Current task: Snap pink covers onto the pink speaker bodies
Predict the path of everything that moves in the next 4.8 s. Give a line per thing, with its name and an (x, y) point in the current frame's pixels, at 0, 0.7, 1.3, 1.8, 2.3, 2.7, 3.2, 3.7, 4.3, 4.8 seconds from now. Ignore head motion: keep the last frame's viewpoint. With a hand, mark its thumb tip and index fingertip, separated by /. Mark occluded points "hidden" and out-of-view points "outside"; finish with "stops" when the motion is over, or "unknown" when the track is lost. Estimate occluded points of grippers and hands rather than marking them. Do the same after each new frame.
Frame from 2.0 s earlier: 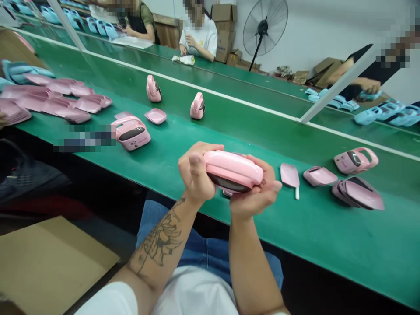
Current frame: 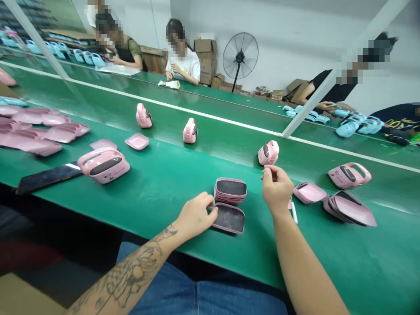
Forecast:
pink cover with black lining: (228, 218) (229, 219) (264, 173) (272, 173) (244, 215) (225, 262) (194, 279) (193, 284) (193, 288) (194, 290)
pink speaker with handle: (190, 132) (190, 132) (190, 132) (196, 128) (188, 174) (172, 265) (181, 278) (180, 282) stops
left hand: (214, 208)/(212, 211) (209, 200)/(211, 207) (238, 158)/(238, 168) (200, 131)/(197, 131) unknown
right hand: (268, 168)/(265, 166) (248, 196)/(238, 190) (284, 170)/(261, 160) (292, 170)/(261, 163) (292, 230)/(234, 191) (249, 307)/(219, 230) outside/(203, 251) outside/(201, 254) outside/(202, 259) outside/(202, 262)

